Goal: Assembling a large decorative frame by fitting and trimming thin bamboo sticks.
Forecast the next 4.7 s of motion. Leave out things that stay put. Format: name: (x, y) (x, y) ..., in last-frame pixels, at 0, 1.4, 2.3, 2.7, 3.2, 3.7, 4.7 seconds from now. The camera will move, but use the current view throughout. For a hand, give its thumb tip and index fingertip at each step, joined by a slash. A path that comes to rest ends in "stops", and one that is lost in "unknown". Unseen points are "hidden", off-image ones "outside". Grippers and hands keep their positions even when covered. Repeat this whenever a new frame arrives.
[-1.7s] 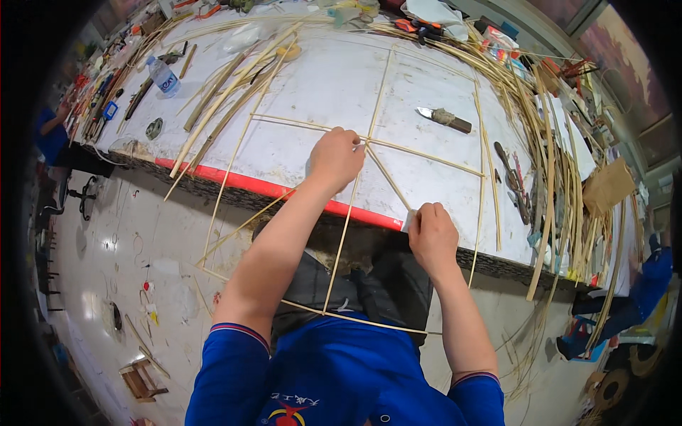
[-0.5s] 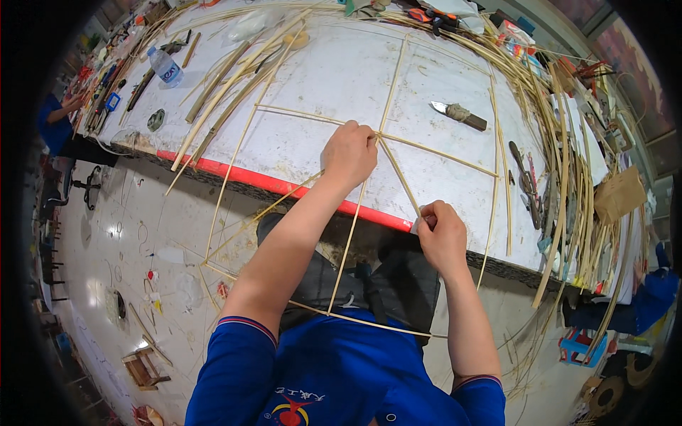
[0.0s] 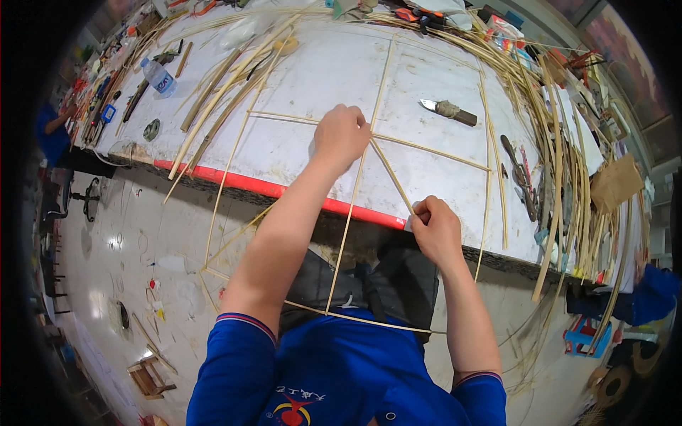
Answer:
rectangular bamboo stick frame: (371, 135) (344, 98) (246, 73) (283, 100) (309, 111) (325, 120) (328, 120)
left hand: (364, 126)/(358, 127) (344, 97)/(337, 100) (244, 66)/(240, 78) (281, 98)/(279, 104) (303, 112)/(304, 118) (319, 118)/(320, 130) (328, 118)/(327, 128)
right hand: (416, 217)/(421, 213) (445, 213)/(453, 205) (424, 239)/(428, 239) (424, 265)/(415, 265) (438, 264)/(431, 262) (460, 263)/(454, 261) (347, 145)/(354, 145)

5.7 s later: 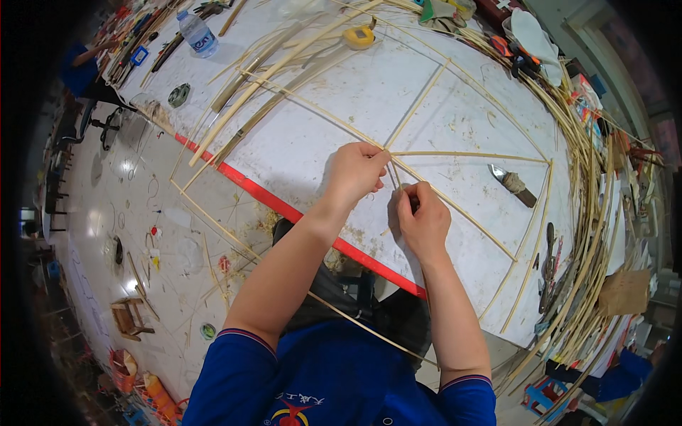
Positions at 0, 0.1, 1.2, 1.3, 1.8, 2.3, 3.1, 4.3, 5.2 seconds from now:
left hand: (388, 154)/(385, 161) (389, 154)/(385, 160) (388, 163)/(386, 162) (389, 163)/(386, 162) (389, 160)/(385, 162) (390, 163)/(388, 162) (390, 163)/(389, 164) (385, 154)/(384, 162) (377, 146)/(373, 156)
right hand: (403, 193)/(407, 197) (403, 193)/(408, 197) (398, 195)/(403, 197) (399, 194)/(404, 196) (399, 194)/(404, 196) (401, 160)/(400, 153) (401, 157)/(402, 153) (401, 159)/(400, 153) (505, 318)/(505, 313)

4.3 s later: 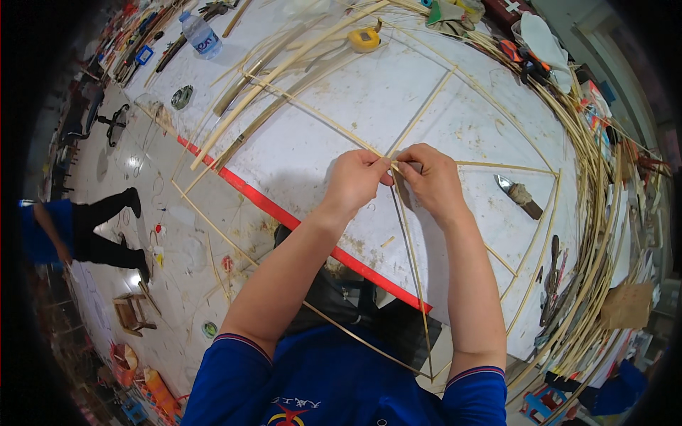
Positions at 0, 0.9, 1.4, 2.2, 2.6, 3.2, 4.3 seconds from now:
rectangular bamboo stick frame: (389, 160) (380, 157) (374, 143) (398, 178) (400, 175) (372, 147) (371, 146)
left hand: (388, 161)/(388, 170) (380, 153)/(376, 163) (374, 136)/(371, 145) (370, 133)/(369, 142) (373, 132)/(371, 143) (371, 142)/(369, 150) (369, 139)/(366, 148)
right hand: (405, 167)/(403, 161) (505, 332)/(505, 326) (465, 371)/(465, 372) (421, 378)/(430, 377) (424, 376)/(431, 375) (465, 369)/(472, 371) (549, 314)/(550, 315)

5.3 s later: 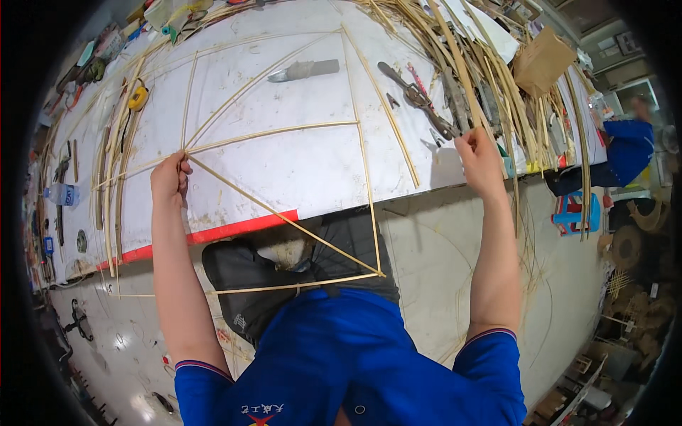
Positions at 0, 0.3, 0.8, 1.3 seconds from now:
small gray metal clip: (456, 134) (419, 184) (398, 266) (406, 263)
right hand: (461, 138)/(466, 141) (436, 188)/(434, 194) (413, 260)/(410, 263) (411, 237)/(408, 254)

